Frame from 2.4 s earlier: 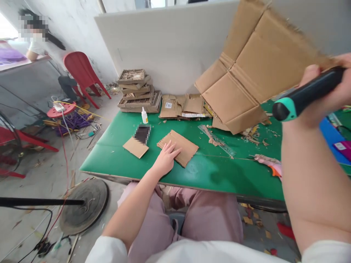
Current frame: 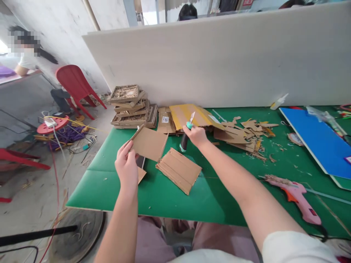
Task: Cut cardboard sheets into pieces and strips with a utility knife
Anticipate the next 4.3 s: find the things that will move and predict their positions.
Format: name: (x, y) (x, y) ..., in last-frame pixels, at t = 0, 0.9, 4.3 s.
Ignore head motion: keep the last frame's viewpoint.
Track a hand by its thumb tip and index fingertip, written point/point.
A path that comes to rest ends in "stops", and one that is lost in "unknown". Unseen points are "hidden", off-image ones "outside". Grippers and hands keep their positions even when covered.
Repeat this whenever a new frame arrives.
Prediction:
black and teal utility knife: (187, 132) (211, 141) (200, 165)
large cardboard sheet with yellow tape: (193, 117) (182, 119) (182, 119)
cardboard panel with raised edges: (149, 143) (160, 168) (185, 171)
creased rectangular cardboard piece: (179, 170) (179, 170) (194, 187)
left hand: (134, 149)/(134, 141) (144, 173)/(145, 163) (179, 166)/(177, 162)
right hand: (188, 128)/(184, 127) (209, 137)/(205, 133) (194, 161)/(199, 158)

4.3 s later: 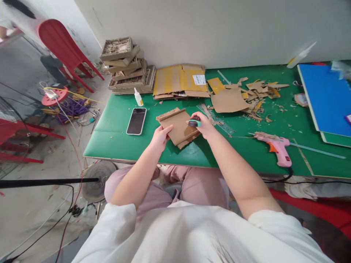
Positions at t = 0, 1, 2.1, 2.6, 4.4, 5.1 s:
black and teal utility knife: (193, 123) (306, 106) (223, 112) (221, 112) (236, 109) (206, 113)
cardboard panel with raised edges: (178, 126) (266, 98) (204, 113) (200, 116) stops
creased rectangular cardboard piece: (185, 140) (267, 68) (174, 123) (173, 122) (169, 117) (179, 119)
small flat cardboard square: hidden hidden (223, 93) (218, 94) (233, 96) (229, 95)
left hand: (173, 124)/(172, 122) (215, 128)/(217, 124) (164, 117)/(163, 111) (168, 121)/(162, 109) (158, 118)/(159, 108) (165, 120)/(167, 105)
right hand: (187, 119)/(193, 117) (285, 99)/(303, 94) (214, 107)/(221, 105) (216, 103)/(222, 102) (230, 109)/(236, 104) (192, 107)/(198, 104)

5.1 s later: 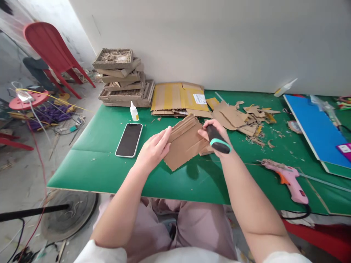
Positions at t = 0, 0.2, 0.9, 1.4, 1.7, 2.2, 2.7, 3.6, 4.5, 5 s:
black and teal utility knife: (216, 138) (215, 143) (213, 137) (217, 161) (218, 174) (206, 187) (203, 186) (204, 188) (201, 165) (209, 157)
creased rectangular cardboard piece: (184, 142) (184, 145) (176, 159) (167, 168) (166, 169) (164, 175) (164, 175) (163, 172) (167, 174) (167, 164)
left hand: (167, 143)/(172, 127) (169, 147)/(170, 132) (159, 155)/(163, 145) (175, 181)/(180, 167) (186, 205)/(188, 184) (174, 198)/(182, 190) (175, 196)/(183, 189) (175, 186)/(180, 188) (178, 208)/(186, 201) (150, 164)/(149, 152)
right hand: (199, 130)/(206, 127) (197, 134)/(204, 131) (208, 137)/(212, 119) (211, 169)/(214, 144) (214, 183)/(213, 167) (208, 193)/(202, 180) (206, 192)/(199, 178) (207, 192)/(200, 179) (188, 178)/(196, 168) (193, 165)/(202, 159)

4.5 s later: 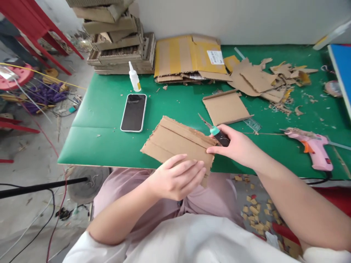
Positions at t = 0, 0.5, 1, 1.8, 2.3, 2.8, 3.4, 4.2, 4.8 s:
black and teal utility knife: (218, 134) (231, 125) hidden (204, 131) (212, 123) (205, 130) (202, 125) (155, 148) (161, 140)
creased rectangular cardboard piece: (180, 146) (181, 134) (194, 115) (183, 113) (176, 119) (176, 114) (174, 115) (152, 127) (166, 129)
left hand: (195, 178)/(204, 171) (162, 134)/(159, 119) (176, 136)/(183, 122) (178, 138)/(184, 123) (173, 132)/(177, 112) (173, 139)/(179, 113) (175, 137)/(178, 115) (145, 132)/(141, 104) (154, 134)/(127, 111)
right hand: (203, 149)/(211, 139) (210, 134)/(221, 128) (183, 126)/(215, 116) (176, 131)/(192, 102) (181, 122)/(192, 110) (176, 126)/(189, 113) (175, 122)/(187, 111) (168, 152)/(162, 131) (170, 144)/(167, 128)

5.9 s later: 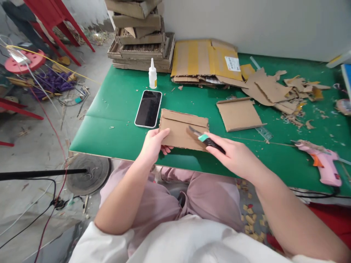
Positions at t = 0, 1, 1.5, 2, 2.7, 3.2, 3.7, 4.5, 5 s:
black and teal utility knife: (207, 141) (190, 108) stops
creased rectangular cardboard piece: (184, 131) (189, 146) (188, 134) (195, 140) (195, 134) (200, 140) (198, 136) (218, 110) (226, 100)
left hand: (174, 130)/(173, 138) (182, 143)/(171, 156) (186, 149)/(183, 161) (191, 152)/(179, 168) (190, 152)/(183, 170) (190, 153)/(174, 173) (215, 158)/(203, 115) (202, 136)/(203, 99) (201, 139)/(220, 104)
right hand: (208, 144)/(204, 130) (181, 123)/(179, 112) (189, 121)/(194, 128) (203, 123)/(203, 132) (196, 122)/(205, 134) (208, 119)/(217, 140) (204, 134)/(211, 147) (212, 128)/(220, 141) (227, 123)/(223, 145)

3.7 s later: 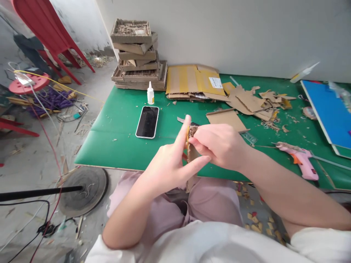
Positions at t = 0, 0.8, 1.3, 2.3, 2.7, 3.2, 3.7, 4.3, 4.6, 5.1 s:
creased rectangular cardboard piece: (191, 142) (202, 122) (205, 116) (206, 102) (207, 98) (196, 108) (200, 111) (204, 109) (208, 108) (201, 119)
left hand: (205, 158)/(193, 126) (194, 142)/(192, 115) (193, 144)/(201, 119) (191, 139)/(188, 116) (189, 139)/(191, 118) (196, 131)/(198, 128) (189, 135)/(196, 133) (188, 136)/(195, 130) (189, 136)/(194, 126) (191, 132)/(196, 135)
right hand: (194, 140)/(200, 150) (198, 135)/(206, 145) (208, 131)/(208, 147) (186, 139)/(198, 142) (191, 135)/(195, 142) (193, 140)/(200, 149) (193, 144)/(201, 152) (194, 125)/(201, 134) (198, 126)/(206, 140) (191, 144)/(194, 154)

